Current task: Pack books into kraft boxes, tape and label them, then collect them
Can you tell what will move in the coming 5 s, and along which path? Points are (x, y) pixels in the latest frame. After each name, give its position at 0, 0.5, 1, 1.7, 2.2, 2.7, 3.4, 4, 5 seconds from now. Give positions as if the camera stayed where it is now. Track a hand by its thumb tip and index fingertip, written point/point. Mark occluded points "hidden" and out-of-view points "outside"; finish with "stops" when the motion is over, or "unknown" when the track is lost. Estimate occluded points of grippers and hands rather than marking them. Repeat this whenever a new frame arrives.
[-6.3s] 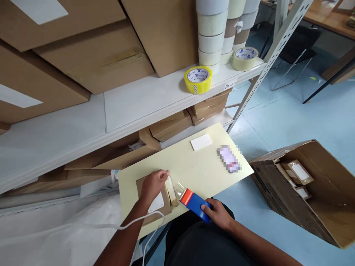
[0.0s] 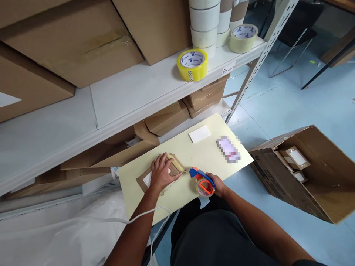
orange and blue tape dispenser: (203, 183) (206, 182) (203, 185) (198, 188) (200, 184) (195, 187) (189, 188) hidden (192, 177)
small kraft box: (160, 175) (162, 176) (162, 175) (160, 177) (161, 176) (155, 168) (154, 172) (155, 173) (158, 165)
left hand: (178, 173)/(174, 160) (179, 172)/(174, 160) (180, 170)/(173, 159) (170, 158)/(158, 156) (167, 201)/(174, 186) (174, 172)/(171, 164) (165, 153)/(157, 152) (169, 183)/(171, 165) (177, 160)/(171, 151)
right hand: (206, 172)/(202, 177) (208, 171)/(204, 177) (206, 175)/(202, 180) (202, 179)/(197, 183) (203, 174)/(199, 178) (198, 175)/(194, 180) (195, 178)/(190, 182) unknown

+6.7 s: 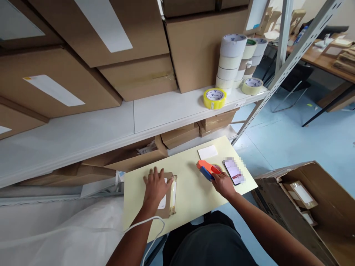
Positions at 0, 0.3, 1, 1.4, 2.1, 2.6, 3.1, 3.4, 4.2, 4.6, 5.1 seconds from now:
orange and blue tape dispenser: (209, 171) (191, 118) (172, 104) stops
small kraft box: (163, 194) (156, 196) (156, 198) (157, 200) (170, 190) (169, 189) (160, 190) (161, 188) (163, 184) stops
left hand: (171, 179)/(165, 171) (179, 188)/(182, 183) (156, 182)/(156, 175) (152, 192)/(156, 189) unknown
right hand: (212, 178)/(209, 175) (195, 131)/(195, 126) (174, 138)/(171, 130) (159, 185)/(165, 179) (167, 206)/(158, 194) (182, 196)/(178, 181) (210, 164)/(211, 157) (210, 153)/(213, 146) (213, 156)/(212, 149) (215, 156)/(214, 150) (213, 160)/(215, 155)

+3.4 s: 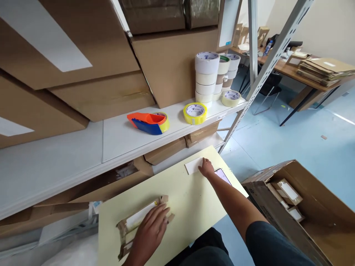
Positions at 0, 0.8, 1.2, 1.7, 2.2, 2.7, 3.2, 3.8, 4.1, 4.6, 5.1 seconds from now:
white adhesive label: (194, 166) (192, 170) (194, 169) (195, 170) (184, 172) (176, 173) (178, 172) (179, 174) (178, 174) (179, 176) (178, 178)
left hand: (164, 219)/(170, 207) (187, 177)/(189, 179) (189, 170)/(188, 170) (188, 172)/(189, 171) (183, 173)/(184, 178) (171, 173)/(169, 170) (171, 169)/(169, 170) (170, 175)/(169, 174) (170, 175)/(170, 173) (170, 178)/(170, 178) (169, 183)/(169, 181)
right hand: (199, 167)/(202, 159) (203, 170)/(201, 162) (204, 169)/(203, 162) (203, 174)/(205, 168) (193, 172)/(190, 161) (196, 175)/(188, 164) (191, 176)/(186, 168) stops

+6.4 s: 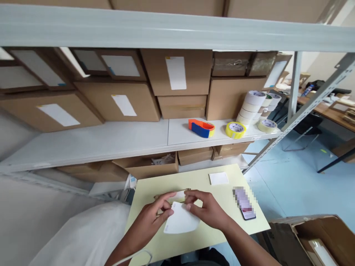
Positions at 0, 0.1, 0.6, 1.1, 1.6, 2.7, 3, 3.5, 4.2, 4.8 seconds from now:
white adhesive label: (181, 219) (180, 227) (156, 209) (144, 208) (142, 225) (143, 233) (146, 232) (149, 229) (160, 218) (168, 213)
left hand: (172, 207)/(176, 193) (168, 209)/(175, 196) (162, 229)/(161, 215) (148, 231)/(152, 220) (143, 229)/(143, 222) (143, 240)/(146, 231) (146, 239)/(149, 228) (150, 234)/(152, 223) (157, 227)/(162, 216) (160, 227)/(164, 217)
right hand: (187, 206)/(184, 196) (179, 211)/(178, 211) (160, 211)/(163, 211) (153, 215)/(156, 219) (142, 228)/(145, 230) (140, 236)/(144, 244) (145, 232)/(148, 242) (148, 229)/(148, 238) (157, 220)/(160, 228) (163, 222)/(162, 228)

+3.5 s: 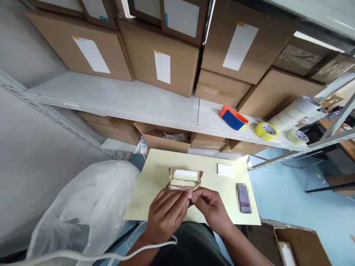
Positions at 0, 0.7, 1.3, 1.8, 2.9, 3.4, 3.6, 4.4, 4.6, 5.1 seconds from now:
white adhesive label: (189, 196) (196, 189) (202, 187) (203, 192) (181, 192) (99, 177) (105, 185) (185, 185) (193, 193) (192, 196)
white label backing paper: hidden hidden hidden hidden (189, 193) (179, 163) (172, 137) hidden hidden hidden
left hand: (186, 200)/(194, 192) (190, 196)/(200, 188) (193, 197)/(202, 190) (194, 204)/(202, 199) (173, 185)/(173, 190) (90, 179)/(86, 191) (93, 190)/(92, 194) (189, 195)/(192, 198) (197, 206)/(199, 201) (186, 195)/(181, 196)
right hand: (192, 196)/(187, 203) (197, 190)/(195, 198) (199, 193)/(196, 198) (199, 205)/(196, 207) (192, 196)/(193, 201) (184, 153)/(187, 158) (178, 135)/(177, 138) (195, 189)/(191, 192) (206, 196)/(203, 198) (206, 196)/(203, 199)

